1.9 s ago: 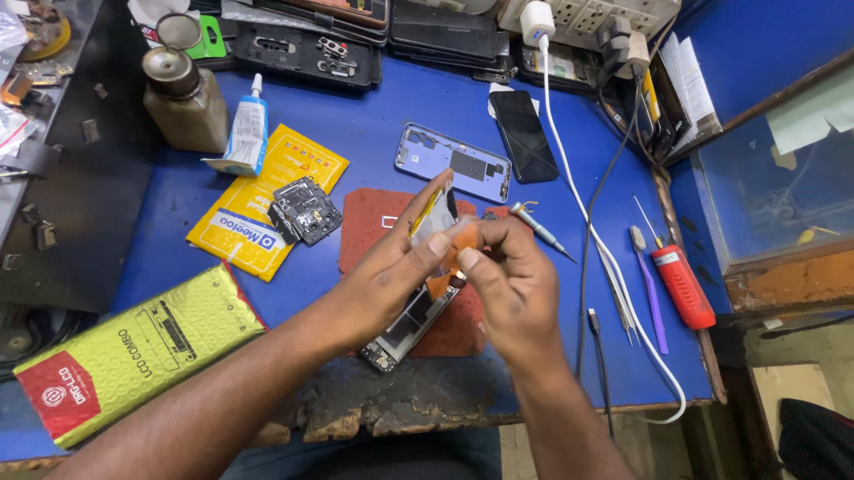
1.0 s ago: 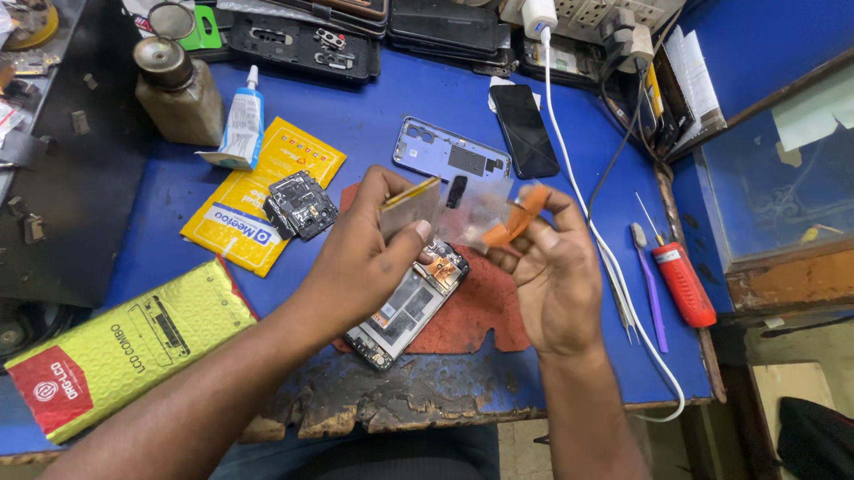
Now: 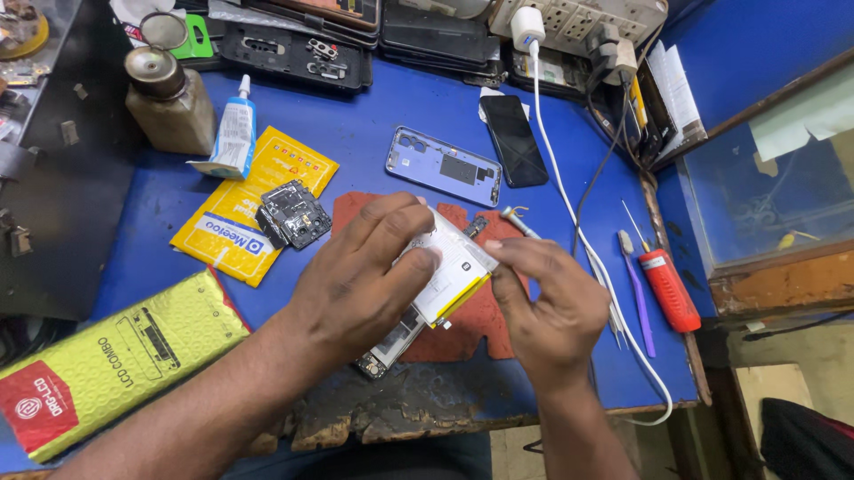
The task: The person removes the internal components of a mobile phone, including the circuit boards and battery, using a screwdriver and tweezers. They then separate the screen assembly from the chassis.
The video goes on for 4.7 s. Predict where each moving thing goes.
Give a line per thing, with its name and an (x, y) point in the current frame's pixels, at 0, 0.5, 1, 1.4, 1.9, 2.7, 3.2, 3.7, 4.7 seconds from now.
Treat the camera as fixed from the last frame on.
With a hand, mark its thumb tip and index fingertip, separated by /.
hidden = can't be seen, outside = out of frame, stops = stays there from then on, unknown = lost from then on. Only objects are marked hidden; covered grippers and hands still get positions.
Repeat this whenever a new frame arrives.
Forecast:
white phone battery with yellow edges: (450, 269) (443, 273) (448, 275) (446, 276) (445, 274) (376, 223) (367, 202) (379, 210) (357, 206)
orange pull-tab strip: hidden hidden hidden hidden hidden (429, 275) (367, 262) (382, 255) (423, 234)
left hand: (422, 278)/(428, 247) (422, 282)/(426, 258) (423, 290)/(422, 272) (423, 287)/(422, 275) (427, 289)/(413, 290) (390, 221)/(368, 212) (388, 204)/(369, 170) (401, 222)/(388, 153) (410, 215)/(355, 170)
right hand: (495, 262)/(499, 247) (491, 274)/(490, 263) (495, 275)/(498, 264) (493, 277)/(492, 267) (487, 276)/(504, 243) (474, 286)/(520, 262) (451, 275)/(477, 229) (411, 258)/(432, 206) (452, 252)/(466, 213)

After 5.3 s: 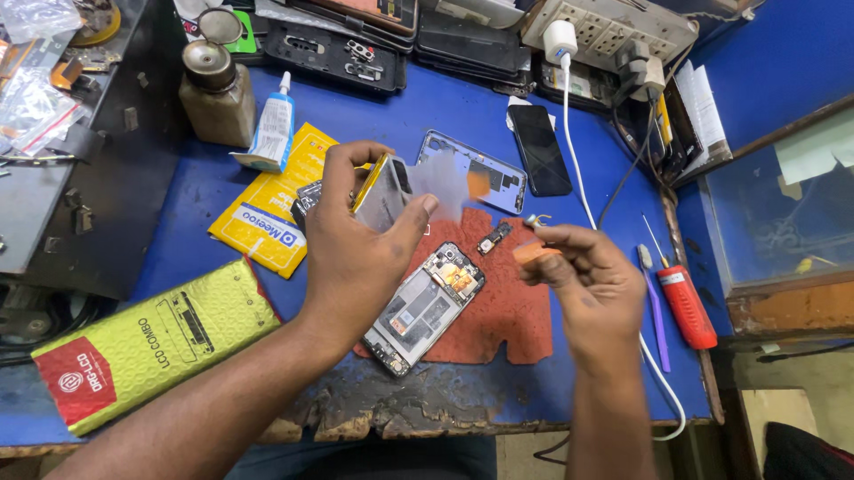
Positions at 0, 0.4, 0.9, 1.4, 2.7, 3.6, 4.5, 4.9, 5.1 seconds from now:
white phone battery with yellow edges: (384, 195) (408, 207) (434, 231) (426, 232) (441, 222) (450, 258) (454, 257) (449, 244) (497, 218)
orange pull-tab strip: (534, 253) (543, 268) (558, 267) stops
left hand: (427, 200)/(386, 156) (447, 217)/(423, 175) (407, 211)/(437, 175) (390, 240)/(439, 171) (443, 233)/(434, 167) (450, 251)/(454, 241) (445, 242)/(444, 237) (445, 231)/(446, 232) (446, 221)/(456, 223)
right hand: (546, 253)/(545, 232) (582, 254)/(578, 237) (458, 253)/(472, 234) (430, 284)/(431, 253) (471, 258)/(478, 230) (473, 258)/(484, 238) (476, 243)/(469, 227) (445, 280)/(470, 218) (500, 233)/(493, 195)

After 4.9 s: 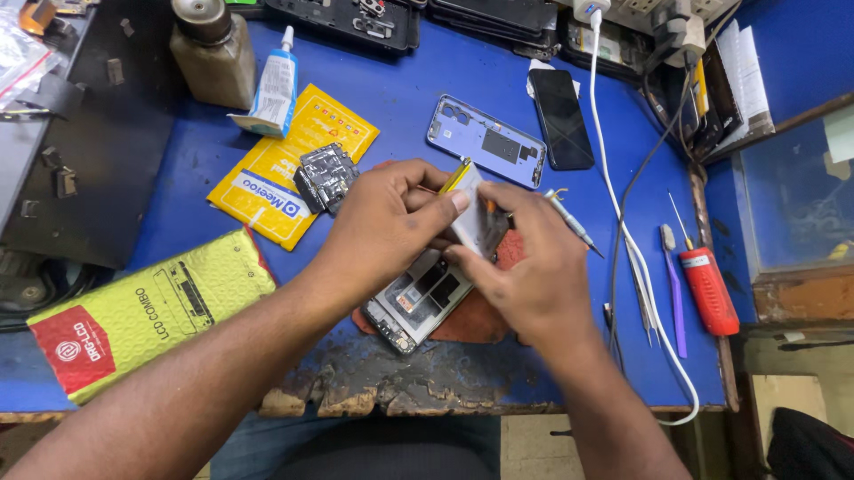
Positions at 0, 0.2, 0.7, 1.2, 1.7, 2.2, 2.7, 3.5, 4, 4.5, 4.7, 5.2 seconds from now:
white phone battery with yellow edges: (467, 211) (522, 185) (605, 118) (579, 117) (493, 168) (454, 152) stops
phone chassis with black screen: (419, 296) (419, 296) (480, 263) (470, 257) (435, 191) (428, 202) (440, 218) (442, 226) (396, 169) (380, 162) (380, 169) (384, 177)
left hand: (462, 198)/(462, 199) (464, 186)/(474, 189) (476, 314)/(468, 221) (446, 291)/(471, 188) (431, 184)/(452, 159) (394, 132)/(463, 174) (412, 152)/(479, 174) (425, 159)/(478, 185) (338, 91)/(432, 129) (301, 78)/(406, 110) (311, 85)/(406, 115) (325, 94)/(414, 129)
right hand: (459, 250)/(490, 185) (521, 202)/(516, 161) (600, 128)/(599, 107) (608, 109)/(573, 104) (466, 191)/(474, 141) (493, 175)/(497, 156) (458, 211)/(458, 192) (452, 227)/(469, 215) (422, 300)/(455, 300) (434, 247)/(451, 235) (422, 252)/(445, 243) (417, 252)/(451, 269)

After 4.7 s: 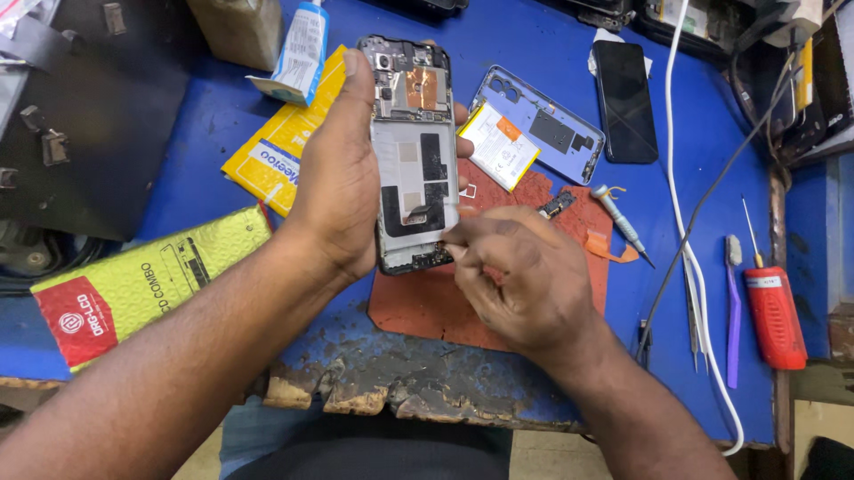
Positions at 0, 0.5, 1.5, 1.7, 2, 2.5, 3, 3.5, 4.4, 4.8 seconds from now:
phone chassis with black screen: (412, 156) (417, 164) (421, 165) (424, 147) (476, 138) (446, 184) (513, 190) (525, 183) (488, 189) (481, 176)
left hand: (341, 52)/(446, 91) (355, 63)/(452, 108) (354, 65)/(469, 117) (356, 63)/(421, 17) (457, 112)/(407, 7) (341, 59)/(503, 63) (462, 198)/(563, 157) (468, 211)/(562, 156) (440, 140)/(523, 102) (454, 130)/(510, 91)
right hand: (450, 248)/(478, 244) (445, 249)/(484, 277) (477, 238)/(507, 226) (470, 250)/(499, 190) (489, 223)/(498, 162) (479, 236)/(483, 160) (523, 213)/(527, 206) (520, 226)/(516, 202) outside outside/(851, 306)

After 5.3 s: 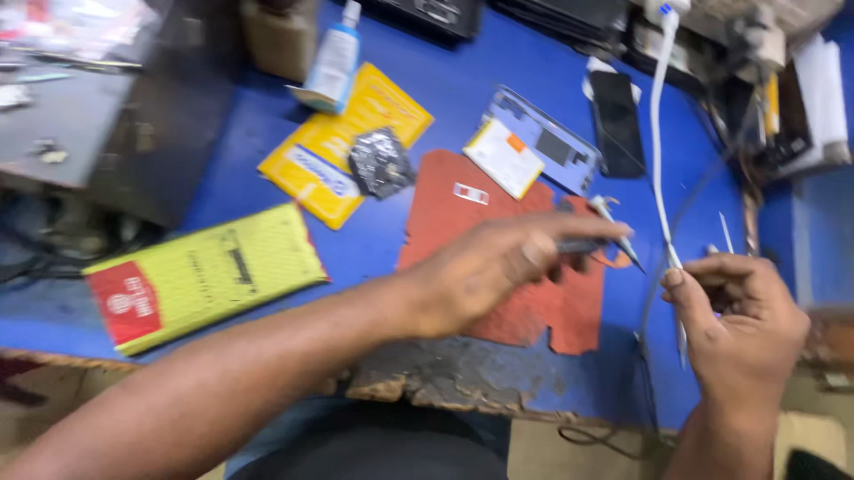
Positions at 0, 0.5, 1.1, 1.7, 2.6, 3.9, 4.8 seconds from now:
phone chassis with black screen: (576, 245) (462, 197) (467, 170) (609, 383) (536, 242) (507, 245) (506, 246)
long metal tweezers: (681, 333) (681, 333) (681, 333) (681, 333) (717, 337) (673, 289) (664, 299)
left hand: (539, 245)/(610, 237) (445, 106)/(526, 133) (448, 112)/(509, 123) (650, 344)/(671, 412) (552, 160)/(584, 193) (505, 160)/(564, 203) (499, 170)/(554, 193)
right hand: (677, 270)/(694, 270) outside outside (706, 226)/(708, 213) (733, 385)/(735, 348) (612, 256)/(671, 266) (604, 263)/(638, 276)

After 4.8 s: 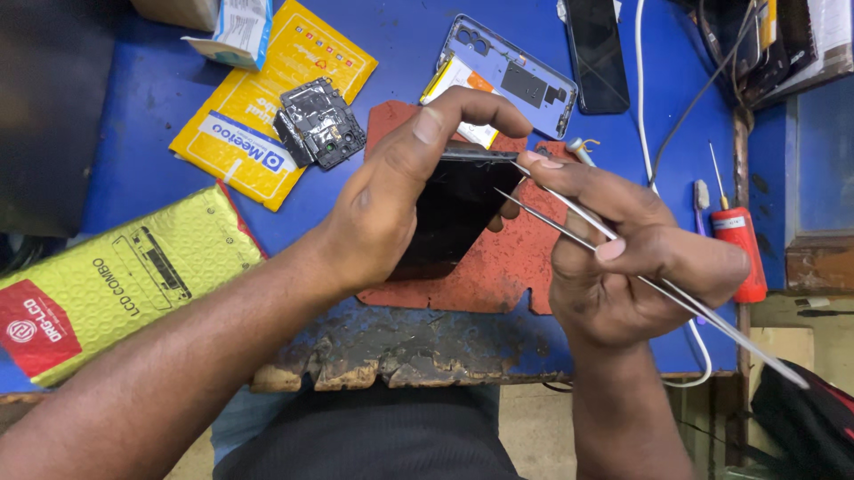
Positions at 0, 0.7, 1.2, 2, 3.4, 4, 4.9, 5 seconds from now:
phone chassis with black screen: (454, 211) (479, 226) (486, 232) (542, 239) (526, 238) (517, 242) (513, 225) (510, 224)
long metal tweezers: (647, 271) (723, 236) (777, 188) (831, 169) (702, 379) (753, 364) (731, 307) (736, 302)
left hand: (429, 113)/(511, 136) (457, 170)/(544, 158) (464, 177)/(535, 157) (553, 245)/(529, 219) (545, 241)/(526, 201) (536, 234)/(528, 213) (540, 241)/(515, 185) (536, 245)/(516, 175)
right hand: (572, 228)/(614, 236) (618, 212)/(670, 226) (649, 189)/(701, 158) (673, 203)/(702, 170) (581, 299)/(624, 318) (596, 251)/(613, 267) (634, 240)/(681, 241) (648, 243)/(686, 248)

